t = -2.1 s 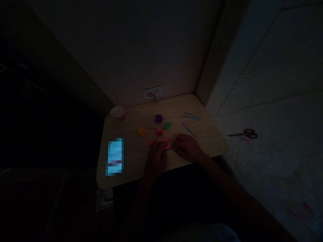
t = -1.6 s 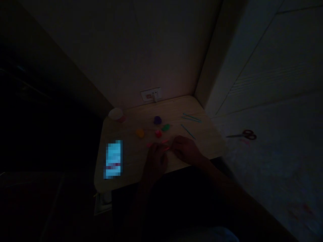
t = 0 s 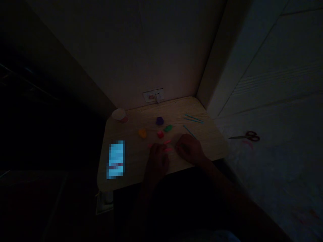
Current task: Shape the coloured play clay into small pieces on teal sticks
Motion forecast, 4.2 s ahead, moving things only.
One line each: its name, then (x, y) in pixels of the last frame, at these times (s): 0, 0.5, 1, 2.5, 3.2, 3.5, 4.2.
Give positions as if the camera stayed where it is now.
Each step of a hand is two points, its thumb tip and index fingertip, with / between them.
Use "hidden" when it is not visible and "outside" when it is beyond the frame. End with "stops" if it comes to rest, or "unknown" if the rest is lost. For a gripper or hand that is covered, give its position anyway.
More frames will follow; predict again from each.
left hand: (165, 155)/(169, 149) (165, 152)/(167, 150) (165, 153)/(166, 150) (168, 154)/(169, 154) (166, 152)/(166, 153) (166, 152)/(165, 151) (169, 149)/(170, 147)
right hand: (177, 147)/(177, 149) (178, 145)/(175, 145) (178, 145)/(175, 145) (178, 147)/(176, 147) (179, 144)/(177, 145) (181, 141)/(178, 141) (183, 147)/(182, 149)

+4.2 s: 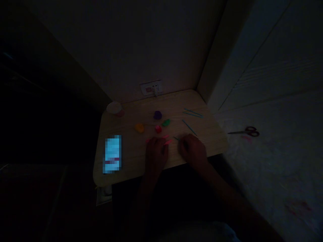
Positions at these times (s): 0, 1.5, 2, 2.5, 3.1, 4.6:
teal sculpting stick: (177, 139) (172, 141) (174, 141) (176, 142) (172, 146) (180, 138)
left hand: (167, 144)/(168, 142) (168, 144)/(173, 143) (167, 144)/(169, 142) (160, 147)/(168, 141) (160, 146)/(169, 141) (168, 144)/(166, 142)
right hand: (181, 142)/(180, 144) (175, 147)/(174, 149) (178, 146)/(177, 147) (183, 145)/(181, 146) (175, 147)/(174, 150) (185, 141)/(184, 141)

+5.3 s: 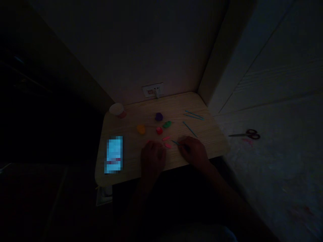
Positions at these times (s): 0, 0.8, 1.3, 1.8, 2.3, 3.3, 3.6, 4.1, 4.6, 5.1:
left hand: (163, 149)/(163, 145) (168, 159)/(169, 147) (168, 159)/(171, 148) (168, 159)/(171, 148) (163, 149)/(169, 144) (165, 153)/(173, 143) (166, 154)/(173, 141) (166, 154)/(173, 142) (167, 153)/(173, 142) (165, 151)/(168, 145)
right hand: (180, 145)/(179, 146) (176, 149)/(174, 150) (173, 150)/(172, 154) (174, 150)/(173, 152) (180, 148)/(179, 150) (178, 145)/(175, 147) (176, 144)/(175, 146) (176, 143)/(175, 145) (176, 144)/(175, 146) (185, 143)/(184, 143)

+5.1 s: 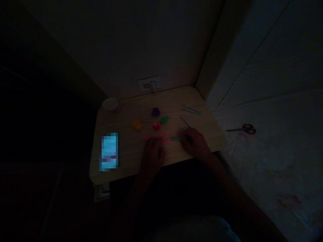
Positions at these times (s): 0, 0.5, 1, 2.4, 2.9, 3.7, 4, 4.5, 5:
teal sculpting stick: (175, 138) (170, 139) (170, 138) (168, 141) (172, 136) (170, 144) (169, 142) (169, 143) (175, 140)
right hand: (182, 138)/(181, 139) (171, 138)/(173, 139) (171, 136)/(173, 137) (167, 138)/(170, 138) (175, 133)/(177, 134) (171, 142)/(172, 143) (170, 140)/(171, 141) (172, 142)/(172, 145) (179, 140)/(178, 141)

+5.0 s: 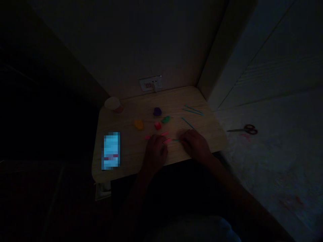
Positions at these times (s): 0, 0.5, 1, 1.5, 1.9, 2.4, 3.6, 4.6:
left hand: (165, 145)/(168, 140) (168, 143)/(171, 141) (167, 143)/(171, 142) (167, 143)/(170, 143) (167, 143)/(170, 143) (164, 143)/(166, 143) (166, 159)/(171, 146) (167, 159)/(169, 143)
right hand: (181, 140)/(179, 141) (175, 144)/(174, 147) (176, 143)/(175, 146) (174, 145)/(172, 146) (176, 144)/(174, 144) (176, 145)/(176, 145) (171, 146)/(170, 149) (173, 145)/(171, 147)

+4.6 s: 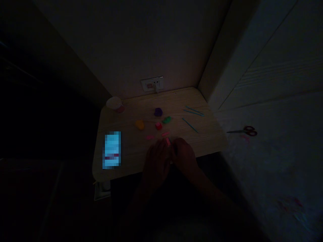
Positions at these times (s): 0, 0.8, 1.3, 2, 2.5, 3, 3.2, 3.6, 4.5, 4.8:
left hand: (167, 159)/(170, 143) (167, 159)/(170, 143) (167, 157)/(168, 145) (168, 144)/(168, 142) (169, 143)/(172, 144) (169, 144)/(170, 142) stops

